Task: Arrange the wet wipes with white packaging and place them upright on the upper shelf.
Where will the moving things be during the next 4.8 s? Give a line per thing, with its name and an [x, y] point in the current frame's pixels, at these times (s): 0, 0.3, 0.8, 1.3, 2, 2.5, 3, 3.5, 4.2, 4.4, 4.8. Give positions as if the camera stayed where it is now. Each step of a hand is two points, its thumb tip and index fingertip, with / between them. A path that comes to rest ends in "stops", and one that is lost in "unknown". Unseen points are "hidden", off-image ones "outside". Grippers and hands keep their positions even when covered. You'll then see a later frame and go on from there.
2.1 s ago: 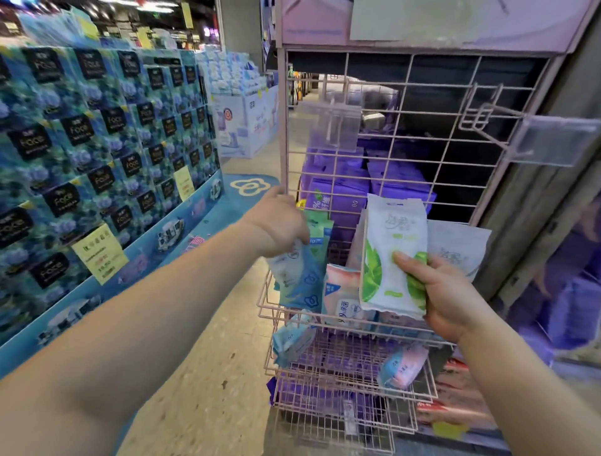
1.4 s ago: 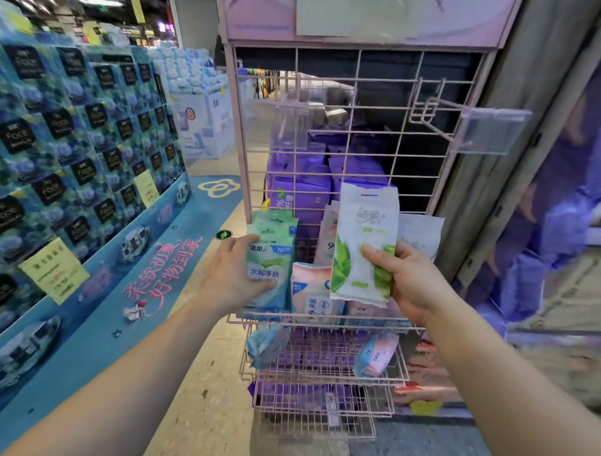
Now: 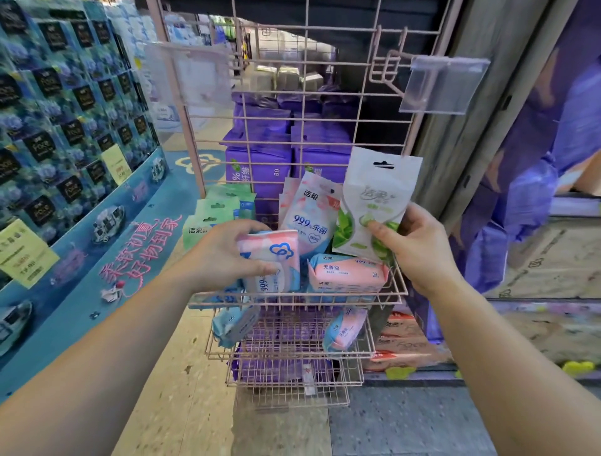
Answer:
bunch of white wipes packs: [376, 205] [363, 207] [367, 207] [372, 208] [384, 201] [372, 238] [374, 243] [370, 248] [368, 242] [368, 244] [372, 258]
white wipes pack: hidden [398, 196] hidden hidden hidden hidden [348, 213] [363, 193] [363, 191] [361, 190] [366, 197]
flat pink and blue wipes pack: [269, 263] [237, 213] [252, 341] [283, 334] stops
pair of flat pink and blue wipes packs: [347, 275] [347, 275] [347, 275] [347, 275] [345, 275] [324, 350] [319, 331] [316, 312] stops
left hand: [279, 268]/[274, 235] [245, 223]/[227, 189] [263, 361]/[245, 335] [291, 354]/[285, 340] [339, 289]/[331, 251] [311, 366]/[313, 326] [318, 324]/[313, 333] [327, 334]/[330, 346] [378, 251]/[361, 228] [368, 264]/[362, 231] [368, 291]/[356, 230]
right hand: [368, 223]/[374, 210] [357, 224]/[362, 208] [359, 225]/[365, 211] [367, 225]/[371, 212] [376, 218]/[384, 205] [369, 251]/[377, 240] [370, 258]/[381, 244] [370, 269]/[380, 245] [366, 259]/[367, 224] [367, 266]/[368, 227] [368, 281]/[371, 232]

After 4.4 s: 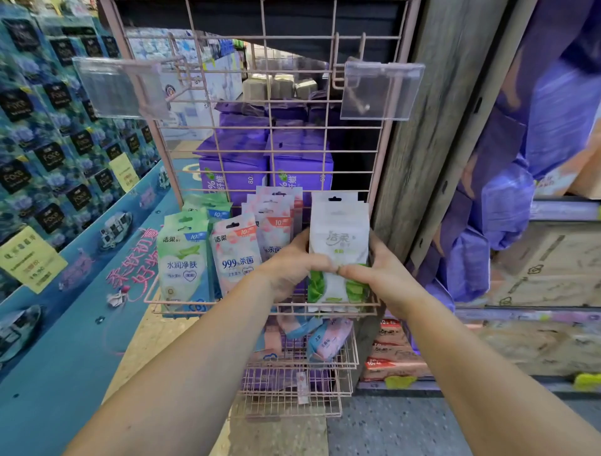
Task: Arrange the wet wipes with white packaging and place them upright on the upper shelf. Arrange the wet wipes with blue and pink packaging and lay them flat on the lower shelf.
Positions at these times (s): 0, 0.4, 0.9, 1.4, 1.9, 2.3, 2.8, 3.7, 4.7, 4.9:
green and blue wipes pack: [184, 270] [184, 270] [184, 270] [184, 270] [184, 270] [184, 270] [184, 270] [184, 270] [193, 263] [192, 257]
bunch of white wipes packs: [339, 252] [343, 266] [342, 254] [344, 256] [349, 260] stops
tall pink and blue wipes pack: [237, 259] [237, 259] [237, 259] [237, 259] [239, 265] [270, 259] [275, 262] [276, 260] [268, 264] [268, 264]
bunch of tall pink and blue wipes packs: [276, 228] [276, 228] [276, 228] [276, 228] [276, 228] [276, 228] [269, 207] stops
left hand: [338, 272]/[337, 238] [338, 299]/[331, 237] [354, 292]/[335, 236] [353, 282]/[329, 236] [240, 263]/[223, 244] [257, 275]/[250, 263] [278, 270]/[257, 246] [274, 292]/[269, 250] [182, 284]/[190, 240] [186, 275]/[179, 228]
right hand: [335, 274]/[343, 234] [336, 290]/[345, 240] [324, 263]/[336, 240] [332, 262]/[346, 248] [304, 270]/[304, 265] [275, 268]/[288, 254] [280, 270]/[293, 250] [273, 264]/[279, 234] [188, 267]/[212, 251] [189, 257]/[213, 235]

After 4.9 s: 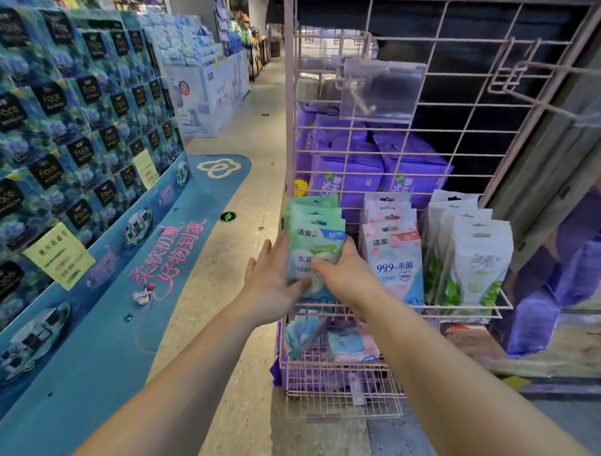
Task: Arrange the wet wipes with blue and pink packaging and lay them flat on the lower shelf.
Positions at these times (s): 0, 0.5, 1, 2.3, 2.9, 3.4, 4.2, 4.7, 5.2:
flat pink and blue wipes pack: [352, 343] [352, 343] [352, 343] [352, 343] [352, 343] [350, 345] [345, 348] [346, 347] [329, 340]
flat pink and blue wipes pack: [304, 333] [304, 333] [304, 333] hidden hidden hidden [309, 325] [318, 317] [316, 315]
bunch of green and blue wipes packs: [314, 209] [313, 210] [329, 207] [320, 210] stops
left hand: [310, 277]/[295, 229] [317, 293]/[303, 257] [327, 290]/[312, 235] [404, 300]/[394, 268] [386, 278]/[381, 258] [391, 310]/[381, 296] [310, 348]/[292, 315] [310, 318]/[305, 300] [297, 319]/[290, 316]
right hand: [314, 259]/[328, 237] [313, 262]/[320, 239] [321, 263]/[322, 245] [419, 282]/[430, 255] [418, 299]/[410, 293] [406, 334]/[394, 318] [347, 364]/[348, 325] [349, 361]/[349, 327] [334, 343]/[344, 332]

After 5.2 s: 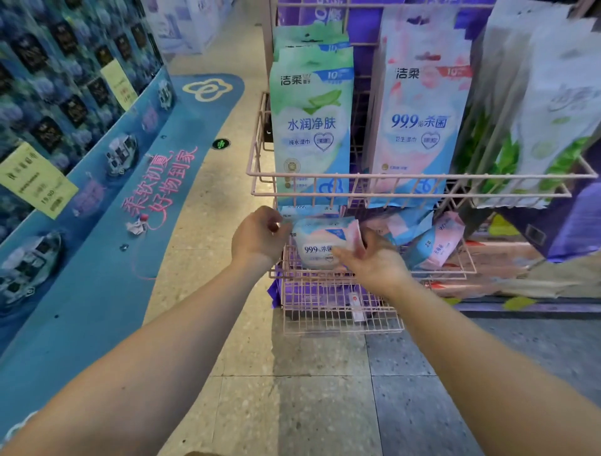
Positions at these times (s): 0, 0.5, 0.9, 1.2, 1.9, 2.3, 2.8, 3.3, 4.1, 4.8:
flat pink and blue wipes pack: [327, 242] [315, 245] [318, 241] [318, 244] [323, 248] stops
pair of flat pink and blue wipes packs: [399, 226] [399, 226] [399, 226] [399, 226] [393, 216] [382, 223] [380, 225] [382, 224] [415, 222] [412, 224]
flat pink and blue wipes pack: [436, 242] [436, 242] [436, 242] [436, 242] [436, 241] [435, 239] [428, 249] [424, 252] [406, 259] [404, 259]
left hand: [289, 223]/[280, 220] [306, 253]/[296, 228] [331, 255]/[307, 207] [320, 255]/[303, 211] [399, 221]/[382, 208] [373, 224]/[370, 228] [361, 240]/[357, 214] [362, 241]/[358, 218] [413, 240]/[388, 220] [389, 221]/[375, 229]
right hand: [333, 246]/[346, 236] [339, 235]/[348, 241] [323, 237]/[343, 231] [336, 240]/[344, 245] [421, 263]/[427, 233] [413, 259]/[425, 226] [447, 252]/[421, 218] [441, 260]/[435, 223] [415, 271]/[419, 238] [428, 234]/[426, 237]

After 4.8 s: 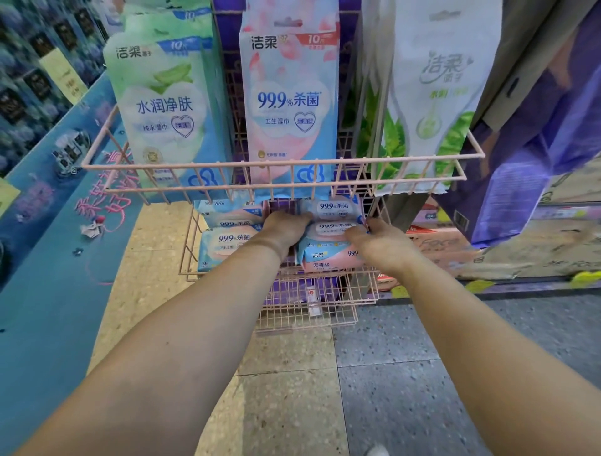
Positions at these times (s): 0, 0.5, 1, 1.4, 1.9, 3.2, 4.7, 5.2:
flat pink and blue wipes pack: [226, 247] [226, 247] [226, 247] [226, 247] [226, 247] [250, 248] stops
pair of flat pink and blue wipes packs: [333, 216] [335, 210] [323, 207] [340, 212] [341, 211] [341, 211] [313, 211] hidden
flat pink and blue wipes pack: [230, 214] [230, 214] [230, 214] [230, 214] [230, 214] [230, 214] [244, 215] hidden
flat pink and blue wipes pack: [332, 253] [333, 249] [331, 246] [332, 246] [348, 244] [316, 245] [325, 247] [325, 247]
left hand: [315, 214]/[306, 223] [310, 220]/[314, 218] [325, 221]/[322, 226] [318, 237]/[311, 216] [315, 229]/[314, 215] [230, 244]/[224, 238] [220, 196]/[214, 188] unknown
right hand: [348, 226]/[352, 229] [336, 244]/[344, 225] [343, 222]/[348, 206] [345, 231]/[348, 213] [377, 218]/[387, 212] [337, 250]/[342, 233] [335, 199]/[340, 200] unknown

